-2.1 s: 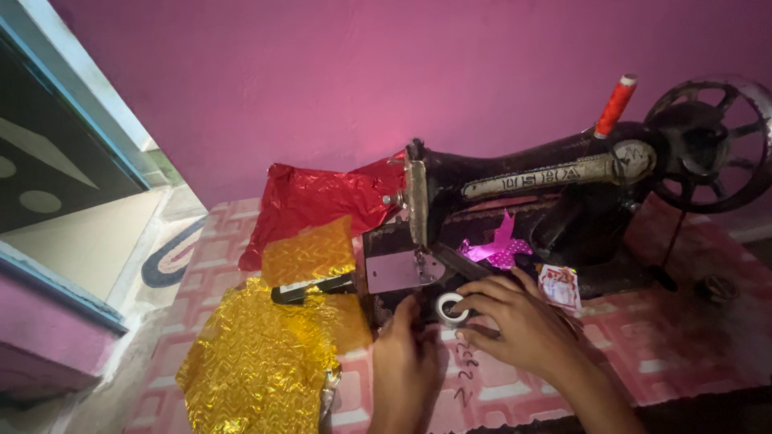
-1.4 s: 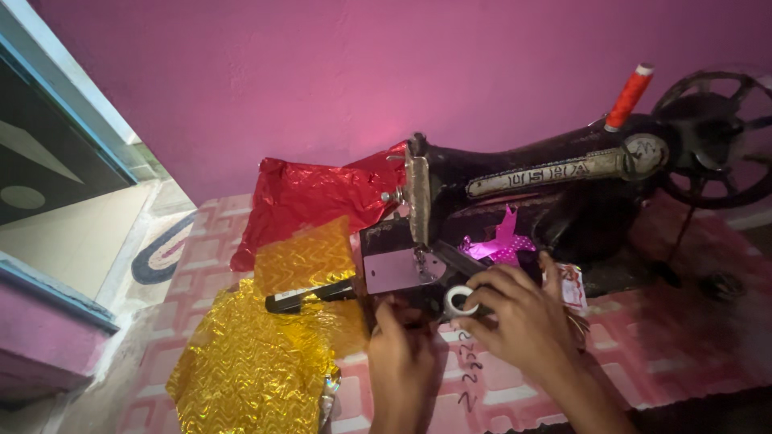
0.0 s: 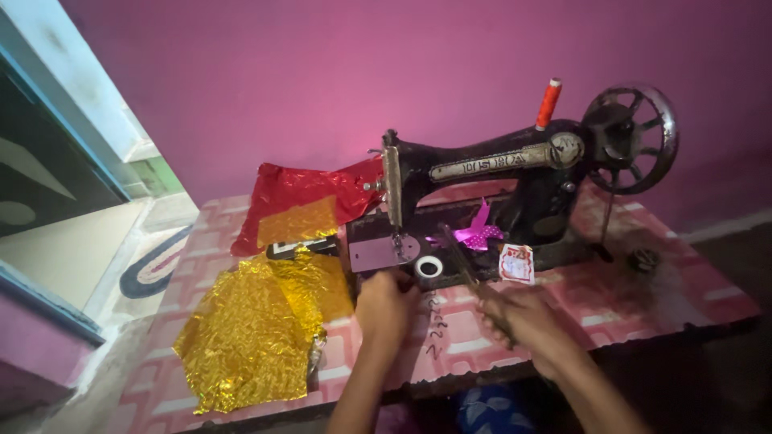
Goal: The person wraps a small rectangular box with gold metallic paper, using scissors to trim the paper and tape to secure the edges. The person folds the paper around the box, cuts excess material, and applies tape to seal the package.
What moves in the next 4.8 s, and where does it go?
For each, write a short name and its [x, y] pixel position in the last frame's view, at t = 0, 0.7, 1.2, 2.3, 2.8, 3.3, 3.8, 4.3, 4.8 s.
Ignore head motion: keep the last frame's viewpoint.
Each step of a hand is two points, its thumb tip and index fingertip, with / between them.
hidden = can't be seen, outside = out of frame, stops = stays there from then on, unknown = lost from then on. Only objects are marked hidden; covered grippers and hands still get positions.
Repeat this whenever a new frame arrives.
large brass-handled scissors: [475, 287] [468, 332] [454, 321] [472, 305] [474, 270] [454, 259] stops
small roll of clear tape: [428, 268] [419, 255] [407, 253] [417, 258] stops
left hand: [414, 288]/[406, 282] [413, 246]/[411, 260] [398, 258]/[398, 270] [402, 270]/[406, 276] [402, 280]/[415, 290] [396, 283]/[411, 301] [413, 302]/[420, 291] [364, 272]/[357, 246] [318, 281]/[306, 225]
right hand: [483, 304]/[483, 320] [496, 348]/[484, 385] [476, 332]/[475, 372] [508, 330]/[499, 368] [482, 298]/[492, 295] [427, 286]/[424, 284] [426, 279]/[430, 283] [395, 239]/[393, 248] [372, 241]/[374, 246]

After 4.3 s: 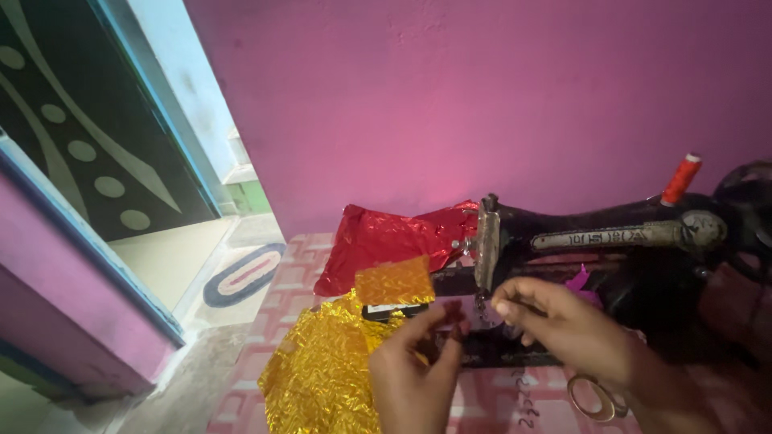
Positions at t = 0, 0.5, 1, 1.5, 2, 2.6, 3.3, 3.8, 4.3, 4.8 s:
small box in gold wrapping paper: [396, 301] [400, 312] [406, 310] [412, 307] [413, 300] [411, 300] [408, 302] [412, 305] stops
left hand: [459, 341]/[452, 311] [410, 345]/[404, 283] [409, 325]/[416, 300] [415, 333]/[415, 312] [418, 336]/[412, 311] [410, 333]/[411, 315] [423, 313]/[407, 302] [421, 310]/[410, 295] [422, 309]/[412, 297] [417, 300]/[412, 285]
right hand: [496, 308]/[489, 316] [471, 309]/[470, 313] [458, 332]/[449, 333] [460, 330]/[450, 324] [448, 320]/[434, 317] [440, 316]/[432, 314] [432, 319]/[427, 318] [439, 323]/[460, 321] [442, 329]/[457, 320] [438, 332]/[455, 315]

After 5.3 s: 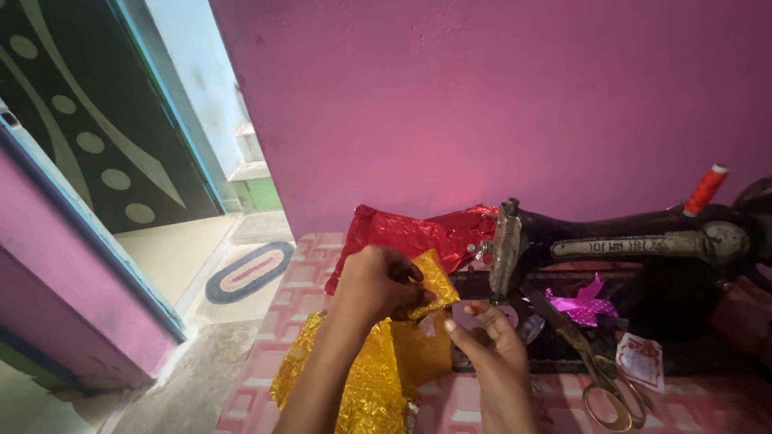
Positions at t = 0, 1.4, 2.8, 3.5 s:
small roll of clear tape: [532, 328] [532, 328] [532, 328] [521, 311]
small box in gold wrapping paper: [422, 311] [440, 346] [428, 345] [426, 348]
left hand: [427, 293]/[412, 280] [457, 391]/[459, 350] [453, 380]/[436, 346] [554, 378]/[541, 354]
right hand: [454, 326]/[469, 306] [524, 369]/[514, 327] [649, 346]/[651, 333] [536, 354]/[522, 288]

